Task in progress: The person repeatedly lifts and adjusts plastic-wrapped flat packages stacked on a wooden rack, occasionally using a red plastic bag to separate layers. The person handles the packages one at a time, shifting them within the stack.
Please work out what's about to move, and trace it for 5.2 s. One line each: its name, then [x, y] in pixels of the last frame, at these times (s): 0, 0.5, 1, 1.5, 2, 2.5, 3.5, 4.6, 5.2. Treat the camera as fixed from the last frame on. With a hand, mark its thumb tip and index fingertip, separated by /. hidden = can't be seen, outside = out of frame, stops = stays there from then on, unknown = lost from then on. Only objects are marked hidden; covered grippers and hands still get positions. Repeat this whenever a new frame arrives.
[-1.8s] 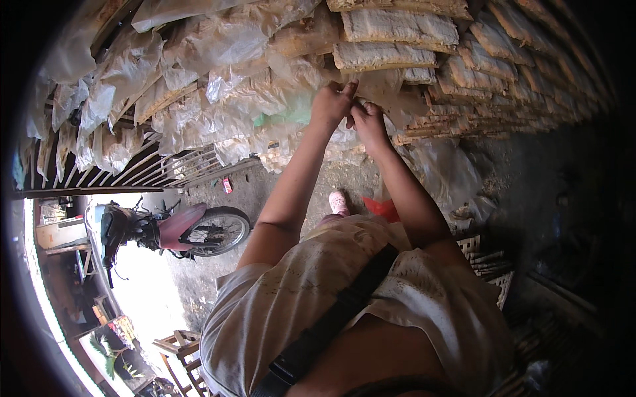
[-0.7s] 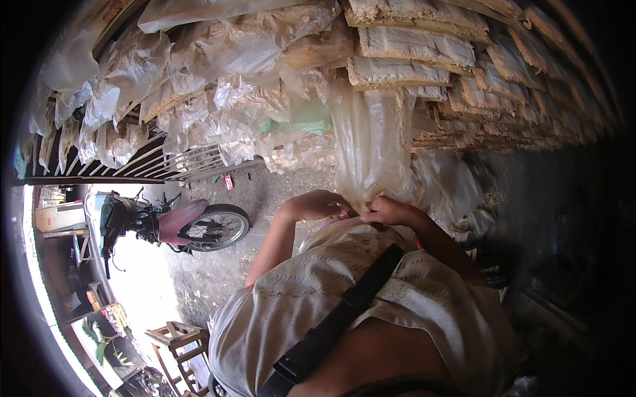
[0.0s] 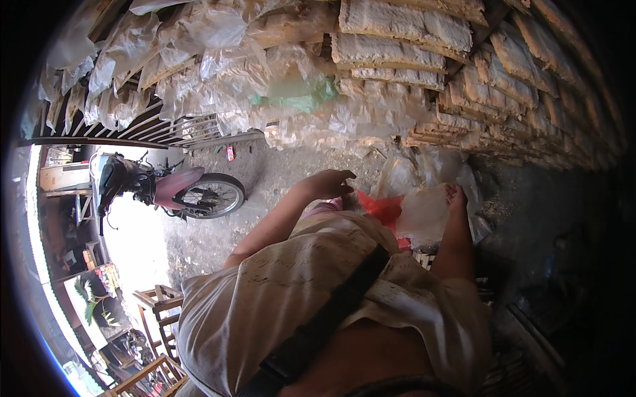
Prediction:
translucent plastic sheet: [383, 91] [383, 91] [384, 93] [381, 95] [394, 102] [402, 135] [443, 200] hidden hidden
translucent plastic sheet: hidden hidden hidden hidden hidden hidden [380, 113] [372, 118] [416, 167]
left hand: [350, 191]/[353, 179] [340, 204]/[345, 192] [339, 195]/[343, 184] [365, 125]/[371, 124] [381, 108]/[379, 102] [375, 103]/[378, 104] [350, 146]/[357, 143] [330, 162]/[333, 157] [348, 178]/[352, 175]
right hand: [456, 184]/[450, 185] [430, 121]/[405, 121] [396, 91]/[387, 101] [409, 100]/[401, 110] [426, 118]/[420, 128] [440, 182]/[437, 187] [466, 176]/[460, 174] [405, 122]/[401, 127] [461, 217]/[457, 215]

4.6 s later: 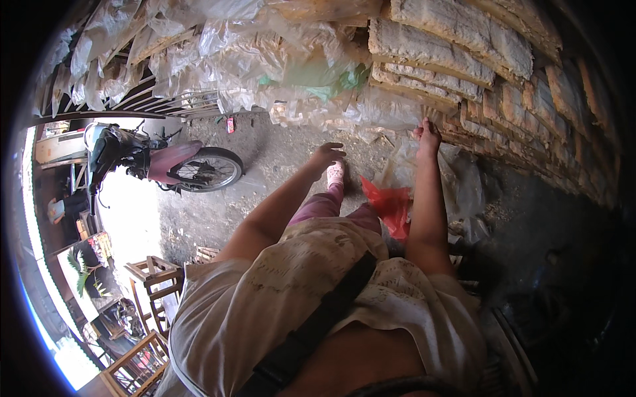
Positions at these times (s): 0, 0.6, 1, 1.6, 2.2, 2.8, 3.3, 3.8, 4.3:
translucent plastic sheet: [391, 111] [426, 164] [426, 191] hidden hidden hidden hidden hidden hidden
translucent plastic sheet: hidden hidden [388, 119] [388, 119] [378, 119] [402, 159] [437, 188] [445, 176] [445, 176]
translucent plastic sheet: hidden hidden hidden hidden hidden hidden [385, 120] [385, 120] [387, 133]
left hand: [339, 154]/[342, 147] [356, 170]/[359, 168] [326, 175]/[329, 173] [305, 187]/[309, 185] [301, 182]/[304, 179] [331, 176]/[332, 170] [316, 192]/[318, 188] [319, 199]/[319, 193] [314, 200]/[315, 195]
right hand: [423, 120]/[419, 124] [463, 220]/[459, 218] [462, 188]/[457, 186] [421, 150]/[415, 154] [395, 124]/[390, 127] [421, 204]/[420, 207] [467, 195]/[466, 200] [397, 125]/[391, 129] [403, 140]/[400, 142]

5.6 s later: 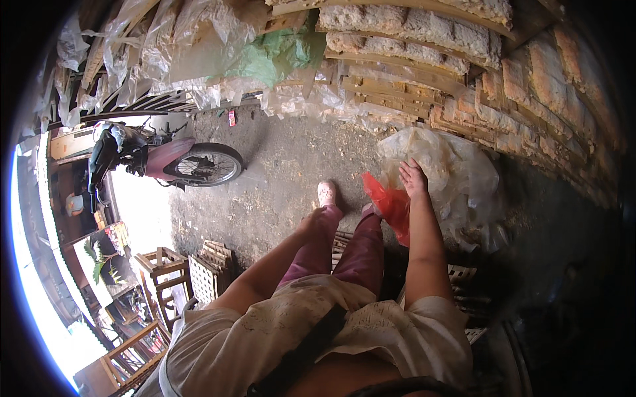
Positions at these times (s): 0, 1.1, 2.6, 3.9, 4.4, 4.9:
translucent plastic sheet: [388, 116] [393, 114] [433, 190] hidden hidden hidden
translucent plastic sheet: hidden [309, 97] [309, 97] [309, 97] [302, 116] [402, 187]
left hand: [322, 225]/[325, 211] [309, 239]/[311, 236] [310, 234]/[311, 231] [290, 234]/[297, 232] [278, 212]/[284, 208] [290, 207]/[293, 202]
right hand: [413, 163]/[411, 158] [407, 113]/[403, 114] [469, 188]/[469, 185] [329, 99]/[316, 101] [295, 163]/[297, 169] [461, 188]/[459, 188]

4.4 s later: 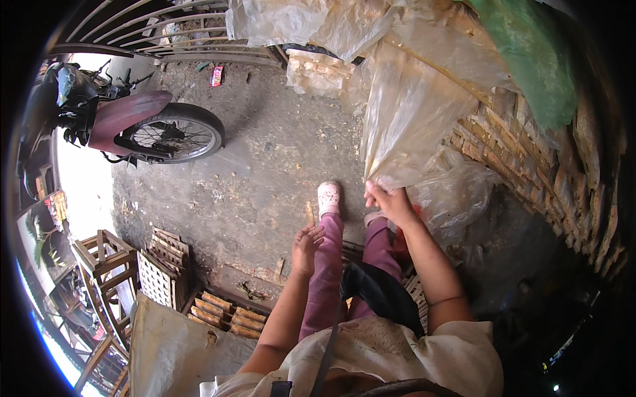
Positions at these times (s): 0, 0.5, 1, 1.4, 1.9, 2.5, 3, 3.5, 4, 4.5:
translucent plastic sheet: [407, 117] [422, 205] [459, 183] [459, 183] hidden hidden hidden hidden hidden hidden
translucent plastic sheet: hidden [391, 95] [391, 95] [395, 96] [422, 150] [444, 190] [426, 173] hidden hidden hidden
left hand: [309, 233]/[312, 225] [328, 227]/[328, 219] [343, 224]/[343, 214] [345, 225]/[345, 217] [329, 225]/[329, 218] [321, 225]/[319, 214] [278, 133]/[285, 124] [310, 111]/[315, 111] [366, 105]/[380, 111] [382, 87]/[393, 91]
right hand: [377, 180]/[374, 188] [482, 219]/[478, 218] [433, 102]/[410, 102] [396, 114]/[387, 125] [442, 208]/[438, 210] [479, 191]/[472, 190] [459, 172]/[450, 174] [412, 138]/[402, 130] unknown

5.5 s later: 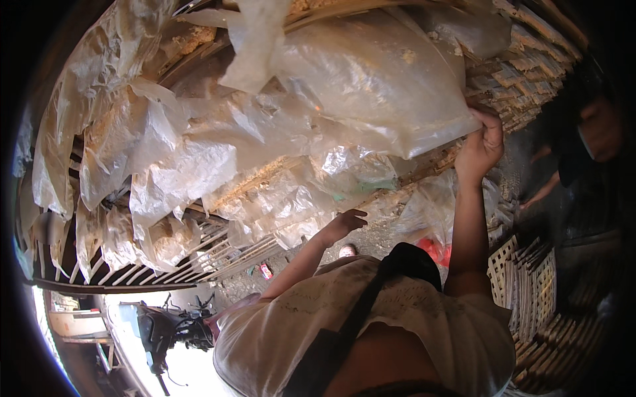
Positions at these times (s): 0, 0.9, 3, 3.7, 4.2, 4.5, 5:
translucent plastic sheet: [373, 84] [358, 112] hidden hidden hidden hidden hidden
left hand: [360, 223]/[367, 215] [414, 239]/[412, 229] [329, 242]/[338, 236] [310, 247]/[319, 238] [329, 237]/[336, 230] [363, 237]/[365, 225] [368, 277]/[365, 266]
right hand: [473, 114]/[471, 109] [454, 201]/[451, 200] outside outside unknown

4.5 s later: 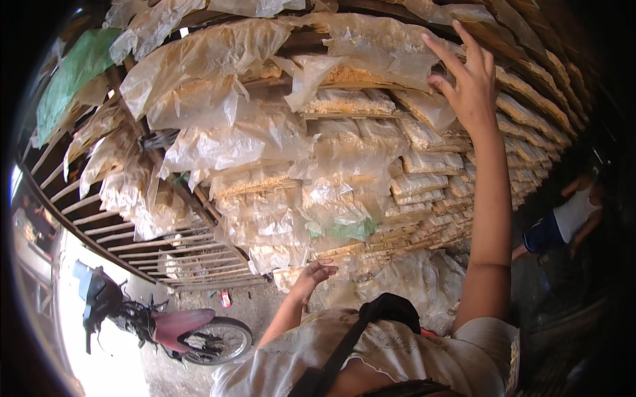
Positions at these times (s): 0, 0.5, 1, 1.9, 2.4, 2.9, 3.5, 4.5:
translucent plastic sheet: [383, 48] [406, 33] [456, 114] [380, 285] hidden hidden hidden hidden
translucent plastic sheet: [358, 77] [358, 77] [358, 77] [358, 77] [358, 77] [417, 75] [494, 135] [412, 276]
left hand: [327, 271]/[330, 263] [322, 307]/[322, 299] [322, 302]/[324, 294] [310, 313]/[313, 306] [307, 306]/[310, 299] [304, 313]/[306, 306] [299, 312]/[303, 305] [314, 324]/[318, 319]
right hand: [437, 74]/[429, 40] [454, 21]/[444, 11] [518, 168]/[517, 154] [384, 269]/[384, 272] [414, 121]/[431, 88] [488, 77]/[485, 68] [566, 171]/[561, 160] [443, 325]/[443, 332]

